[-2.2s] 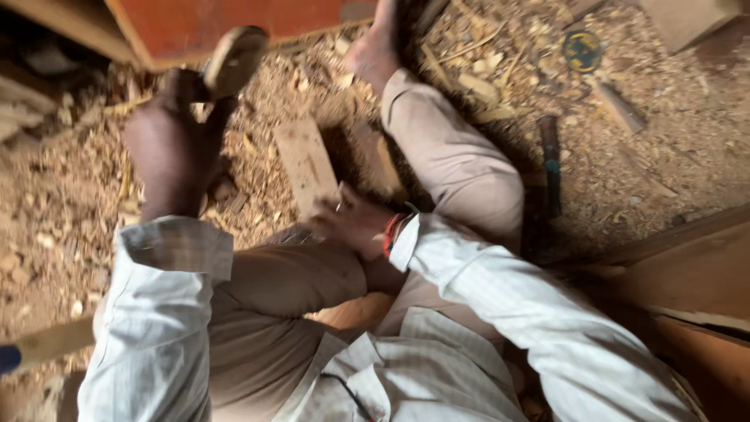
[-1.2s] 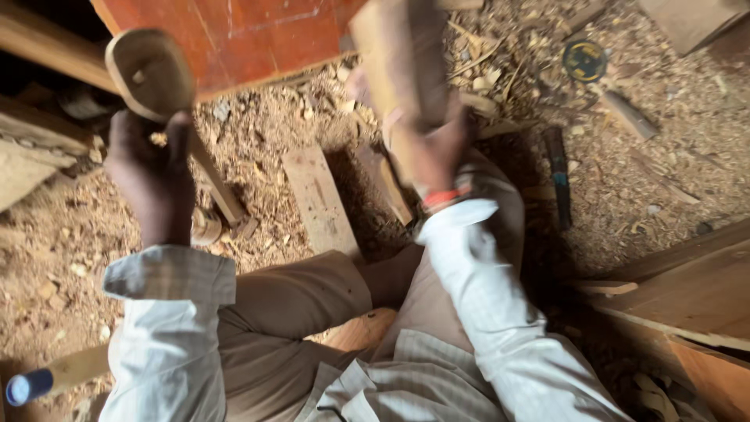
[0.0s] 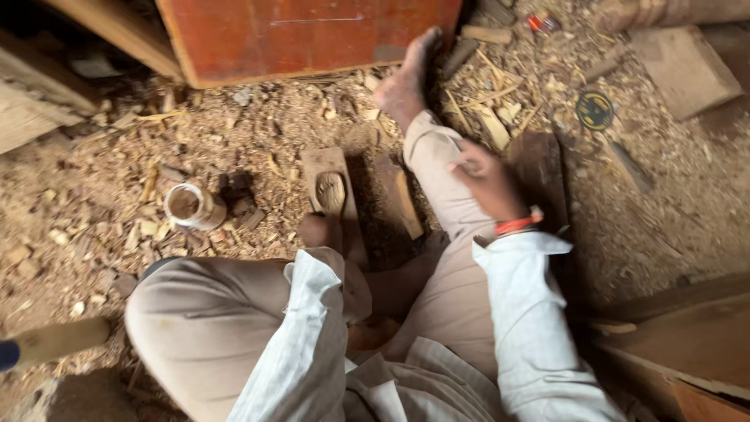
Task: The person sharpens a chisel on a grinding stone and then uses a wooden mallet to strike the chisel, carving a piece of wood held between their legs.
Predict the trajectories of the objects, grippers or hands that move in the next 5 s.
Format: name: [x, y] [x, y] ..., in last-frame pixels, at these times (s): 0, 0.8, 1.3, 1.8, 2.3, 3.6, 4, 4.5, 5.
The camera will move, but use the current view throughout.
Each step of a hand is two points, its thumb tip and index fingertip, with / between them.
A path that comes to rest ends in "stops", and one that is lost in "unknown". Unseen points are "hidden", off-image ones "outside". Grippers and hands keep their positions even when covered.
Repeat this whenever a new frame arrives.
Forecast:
thin metal chisel: [288, 172] [272, 147] [315, 136] [322, 140] [319, 146] hidden [299, 138] [332, 157] [336, 163]
club-shaped wooden mallet: [398, 196] [404, 171] [407, 170] [368, 117] [317, 125] [439, 143] [439, 154] [398, 158] [331, 141]
left hand: [310, 191]/[308, 199] [292, 146]/[303, 155] [322, 155]/[321, 142] [317, 151]/[316, 142] [318, 151]/[318, 147] [356, 172]/[338, 155] [307, 151]/[305, 161] [331, 168]/[333, 165] [340, 169]/[334, 162]
right hand: [448, 165]/[456, 145] [402, 200]/[419, 183] [409, 182]/[408, 184] [368, 154]/[383, 111] [343, 152]/[331, 112] [432, 171]/[443, 150] [435, 178]/[443, 158] [398, 191]/[411, 163] [353, 168]/[346, 132]

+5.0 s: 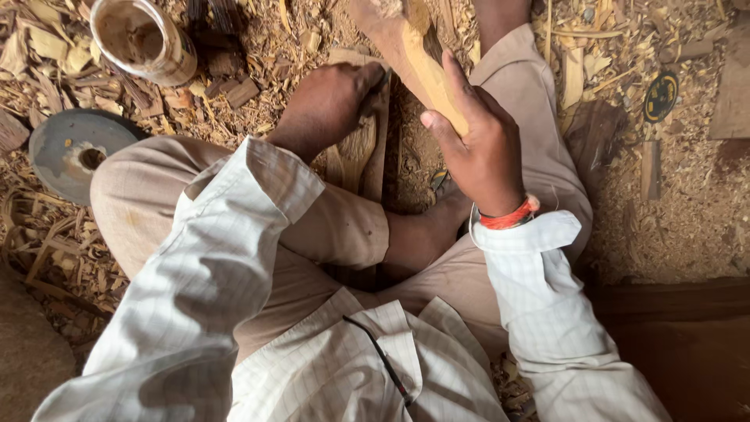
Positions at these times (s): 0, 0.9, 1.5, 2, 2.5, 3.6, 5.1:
thin metal chisel: [377, 80] [388, 74] [384, 67] [385, 65] [388, 67] [382, 63] [377, 72]
club-shaped wooden mallet: [415, 56] [487, 53] [465, 56] [508, 51] [491, 57] [442, 61] [427, 50]
left hand: [380, 91]/[374, 77] [373, 93]/[374, 74] [382, 86]/[372, 76] [379, 87]/[374, 77] [377, 94]/[375, 86] [365, 96]/[364, 66] [372, 93]/[366, 81]
right hand: [434, 112]/[456, 55] [473, 86]/[526, 21] [456, 92]/[493, 25] [487, 75]/[529, 15] [468, 93]/[508, 33] [445, 94]/[467, 42] [434, 85]/[446, 22]

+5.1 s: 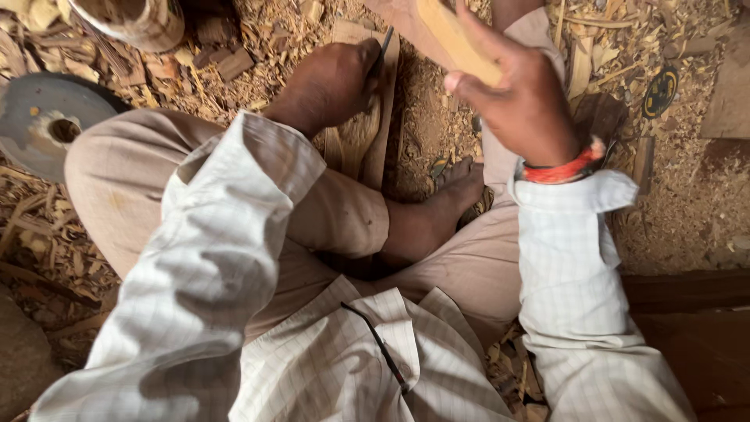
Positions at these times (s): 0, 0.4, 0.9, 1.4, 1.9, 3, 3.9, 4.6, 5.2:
thin metal chisel: [381, 54] [378, 38] [381, 43] [372, 33] [374, 38] [369, 52] [372, 39] [373, 49] [380, 49]
club-shaped wooden mallet: [443, 33] [509, 43] [473, 47] [518, 41] [476, 38] [468, 44] [486, 46] [484, 45] [517, 65]
left hand: [374, 76]/[368, 63] [366, 64]/[365, 46] [373, 80]/[363, 55] [371, 62]/[366, 42] [374, 73]/[355, 55] [368, 98]/[351, 68] [365, 80]/[360, 44] [376, 88]/[354, 57] [362, 70]/[362, 40]
right hand: [448, 71]/[465, 3] [485, 63]/[516, 5] [449, 77]/[480, 17] [484, 56]/[501, 25] [451, 66]/[473, 7] [452, 75]/[473, 9] [453, 58]/[461, 24] [451, 58]/[456, 28] [479, 55]/[484, 46]

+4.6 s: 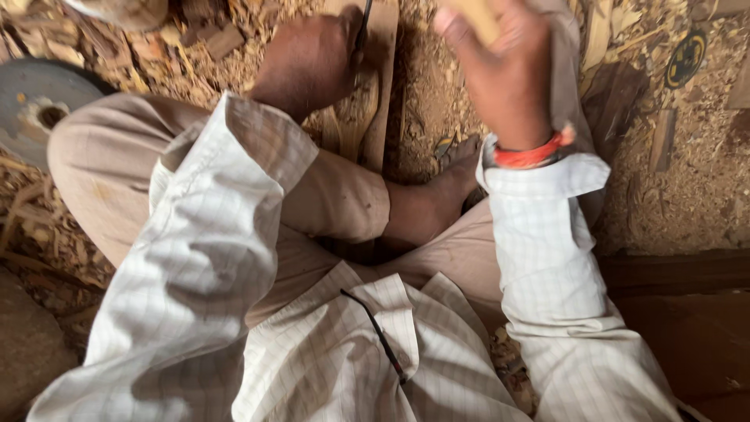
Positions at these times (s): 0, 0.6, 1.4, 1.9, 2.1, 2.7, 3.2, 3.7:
club-shaped wooden mallet: [475, 15] [509, 35] [476, 33] [471, 32] [509, 34] [482, 31] [447, 24] [471, 35]
left hand: [368, 70]/[343, 38] [351, 52]/[349, 20] [365, 66]/[347, 44] [367, 67]/[350, 26] [365, 61]/[350, 29] [363, 69]/[345, 28] [366, 67]/[342, 31] [367, 69]/[349, 37]
right hand: [439, 32]/outside [466, 27]/[473, 16] [430, 24]/outside [441, 25]/[449, 10] [463, 22]/[464, 15] [442, 24]/[452, 9] [433, 41]/[451, 12] [434, 41]/[438, 12]

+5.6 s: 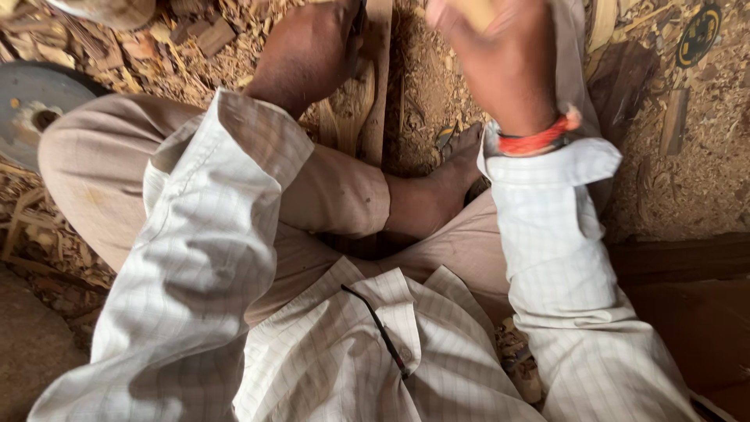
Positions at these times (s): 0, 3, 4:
club-shaped wooden mallet: [473, 11] [492, 17] [509, 25]
left hand: [359, 47]/[347, 20] [349, 41]/[343, 11] [348, 23]/[334, 16]
right hand: [431, 10]/outside [449, 9]/outside [468, 11]/[474, 8]

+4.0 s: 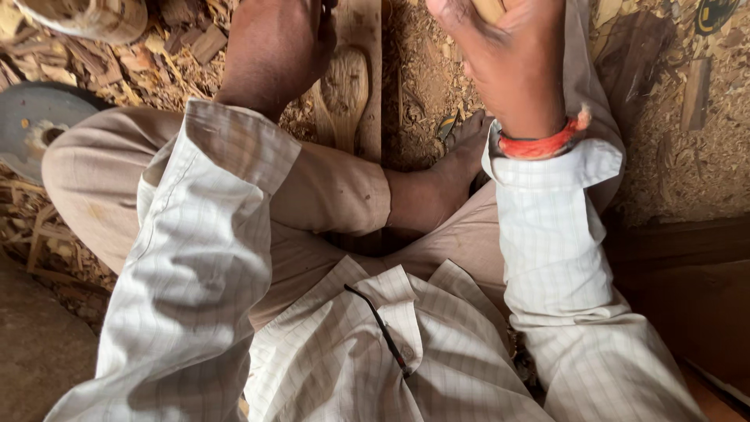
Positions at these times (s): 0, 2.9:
club-shaped wooden mallet: [487, 9] [452, 22]
right hand: outside [438, 28]/[450, 14]

